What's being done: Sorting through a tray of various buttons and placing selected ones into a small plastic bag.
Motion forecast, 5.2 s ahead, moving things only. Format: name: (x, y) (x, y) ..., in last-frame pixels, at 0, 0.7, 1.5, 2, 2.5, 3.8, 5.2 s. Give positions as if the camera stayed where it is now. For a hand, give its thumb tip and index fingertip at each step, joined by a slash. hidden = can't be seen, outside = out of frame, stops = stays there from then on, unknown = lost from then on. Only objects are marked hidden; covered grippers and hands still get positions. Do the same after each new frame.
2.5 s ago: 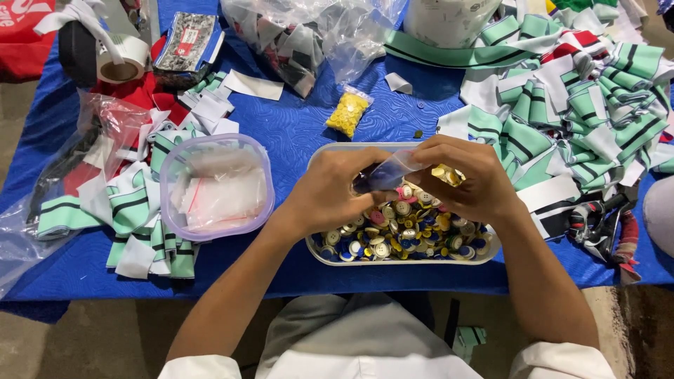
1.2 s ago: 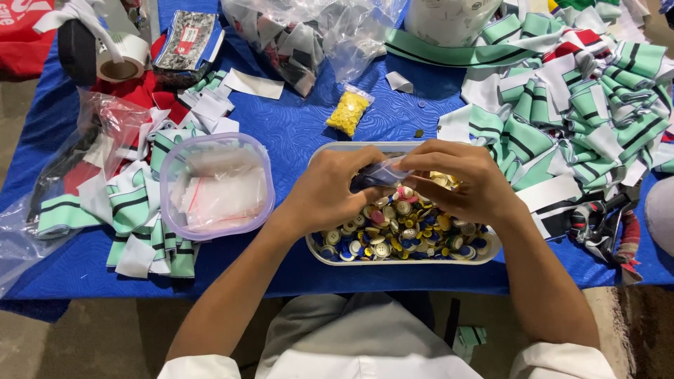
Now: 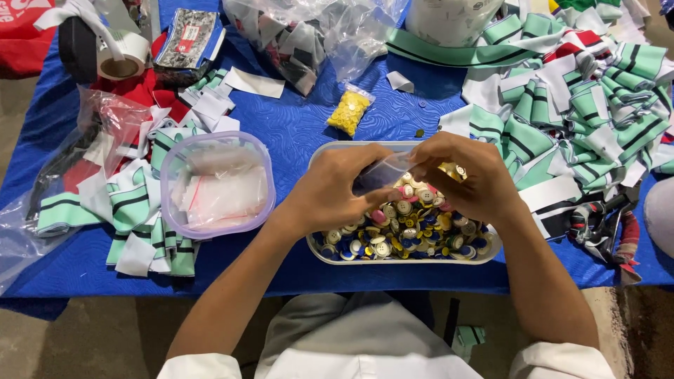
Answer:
small clear zip bag of dark buttons: (381, 173) (383, 167) (375, 160) (371, 162) stops
left hand: (402, 190)/(403, 163) (394, 185)/(399, 156) (391, 177)/(391, 149) (401, 180)/(383, 165) stops
right hand: (420, 167)/(408, 159) (423, 166)/(413, 159) (411, 180)/(397, 172) (398, 227)/(388, 197) (411, 180)/(401, 168) (410, 185)/(391, 162) (415, 173)/(397, 162)

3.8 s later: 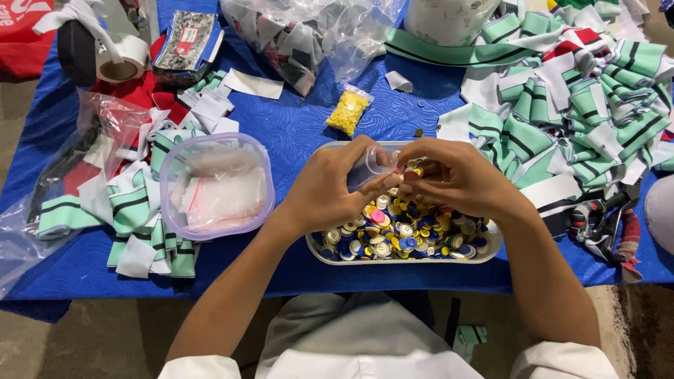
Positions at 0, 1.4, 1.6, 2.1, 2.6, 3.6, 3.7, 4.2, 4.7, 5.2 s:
small clear zip bag of dark buttons: (372, 166) (373, 166) (373, 163) (377, 176) (382, 182) (376, 148) (375, 145) (372, 140) (370, 140) (374, 151)
left hand: (397, 181)/(383, 167) (397, 183)/(383, 167) (399, 183)/(382, 165) (401, 194)/(387, 170) (400, 202)/(393, 169) (389, 178)/(384, 123) (386, 173)/(383, 121) (384, 167)/(381, 116) (379, 162)/(381, 116) (388, 171)/(389, 132)
right hand: (409, 185)/(389, 162) (413, 173)/(396, 162) (414, 168)/(396, 160) (414, 173)/(410, 164) (409, 182)/(402, 177) (395, 233)/(382, 183) (399, 225)/(386, 186) (411, 175)/(389, 167) (426, 182)/(399, 159) (413, 169)/(395, 162)

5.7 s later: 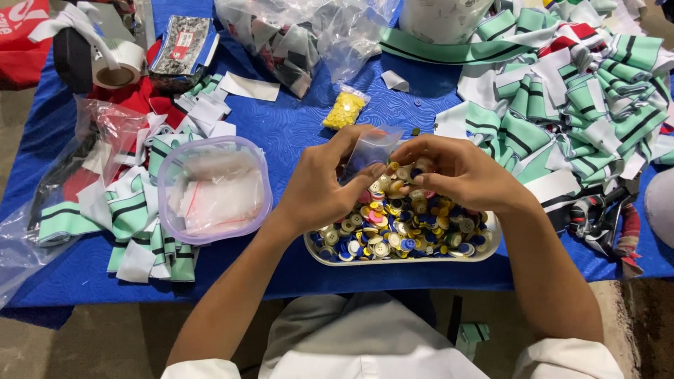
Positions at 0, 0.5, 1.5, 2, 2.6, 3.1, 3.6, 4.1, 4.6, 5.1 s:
small clear zip bag of dark buttons: (371, 153) (372, 159) (374, 167) (378, 175) (372, 154) (369, 159) stops
left hand: (382, 169)/(384, 133) (386, 175)/(389, 141) (391, 178)/(389, 153) (397, 194)/(394, 165) (383, 175)/(386, 144) (383, 170)/(379, 163) (388, 170)/(383, 159) (390, 170)/(390, 157) (390, 172)/(391, 159) (385, 171)/(385, 151)
right hand: (417, 179)/(390, 158) (408, 180)/(391, 167) (409, 168)/(398, 163) (417, 166)/(409, 152) (392, 228)/(377, 186) (402, 181)/(386, 179) (406, 189)/(387, 171) (411, 175)/(389, 153) (412, 180)/(393, 164) (406, 184)/(394, 177)

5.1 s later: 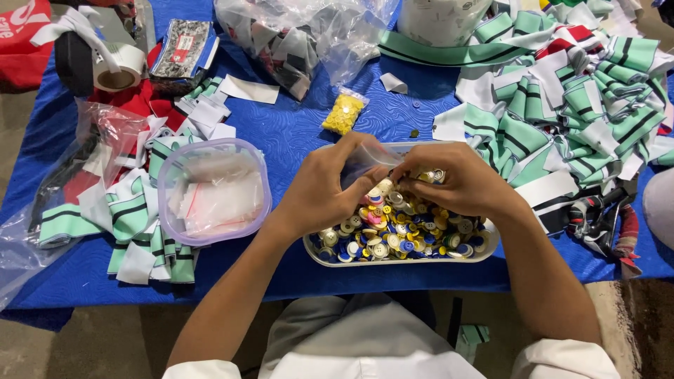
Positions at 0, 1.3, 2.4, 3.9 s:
small clear zip bag of dark buttons: (368, 161) (370, 157) (370, 161) (367, 148)
left hand: (384, 173)/(383, 153) (389, 177)/(387, 141) (383, 184)/(386, 148) (384, 171)/(380, 126)
right hand: (405, 186)/(393, 179) (386, 225)/(377, 190) (410, 182)/(389, 169) (408, 176)/(394, 170)

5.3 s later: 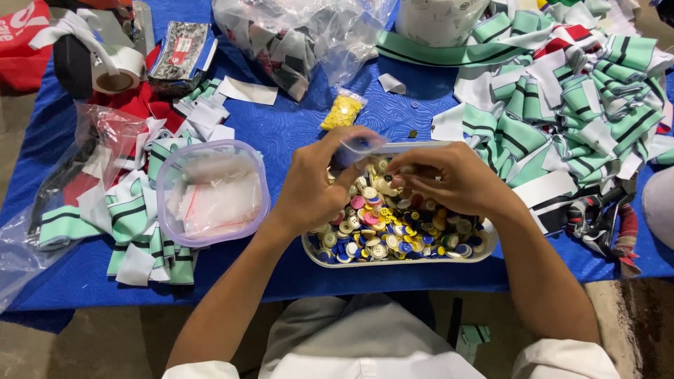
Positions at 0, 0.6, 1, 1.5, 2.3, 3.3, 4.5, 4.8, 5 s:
small clear zip bag of dark buttons: (356, 149) (359, 158) (360, 159) (357, 153) (377, 183) (371, 155) (372, 155) (366, 164) (370, 167)
left hand: (370, 165)/(378, 136) (377, 170)/(377, 142) (377, 173)/(379, 146) (378, 167)/(364, 149) (391, 201)/(389, 170) (376, 177)/(386, 132) (369, 176)/(380, 140) (380, 184)/(377, 147) (381, 187)/(381, 156)
right hand: (403, 181)/(384, 170) (410, 183)/(384, 173) (406, 176)/(388, 168) (399, 174)/(391, 170) (404, 176)/(391, 170) (401, 198)/(379, 184) (411, 179)/(387, 172) (408, 198)/(389, 194) (411, 259)/(393, 207)

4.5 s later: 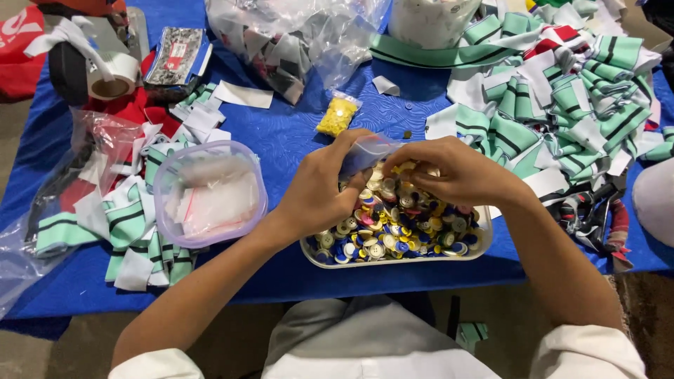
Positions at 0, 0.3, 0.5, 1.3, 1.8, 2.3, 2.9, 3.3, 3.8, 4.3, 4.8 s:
small clear zip bag of dark buttons: (368, 154) (362, 163) (366, 166) (364, 165) (364, 166) (364, 167) (366, 173) (370, 178) (364, 150) (366, 155) (371, 165)
left hand: (365, 175)/(375, 139) (376, 182)/(372, 146) (378, 185)/(376, 154) (378, 180)/(374, 153) (379, 181)/(375, 154) (377, 182)/(374, 154) (380, 188)/(372, 162) (381, 200)/(381, 164) (374, 177)/(369, 129) (373, 175)/(378, 141) (370, 184)/(383, 142)
right hand: (407, 177)/(383, 170) (404, 196)/(386, 193) (409, 255)/(390, 205) (396, 188)/(373, 177) (394, 188)/(371, 174) (396, 181)/(380, 174) (401, 168)/(388, 164) (408, 165)/(397, 152) (381, 221)/(370, 200) (386, 211)/(375, 205) (388, 186)/(382, 190)

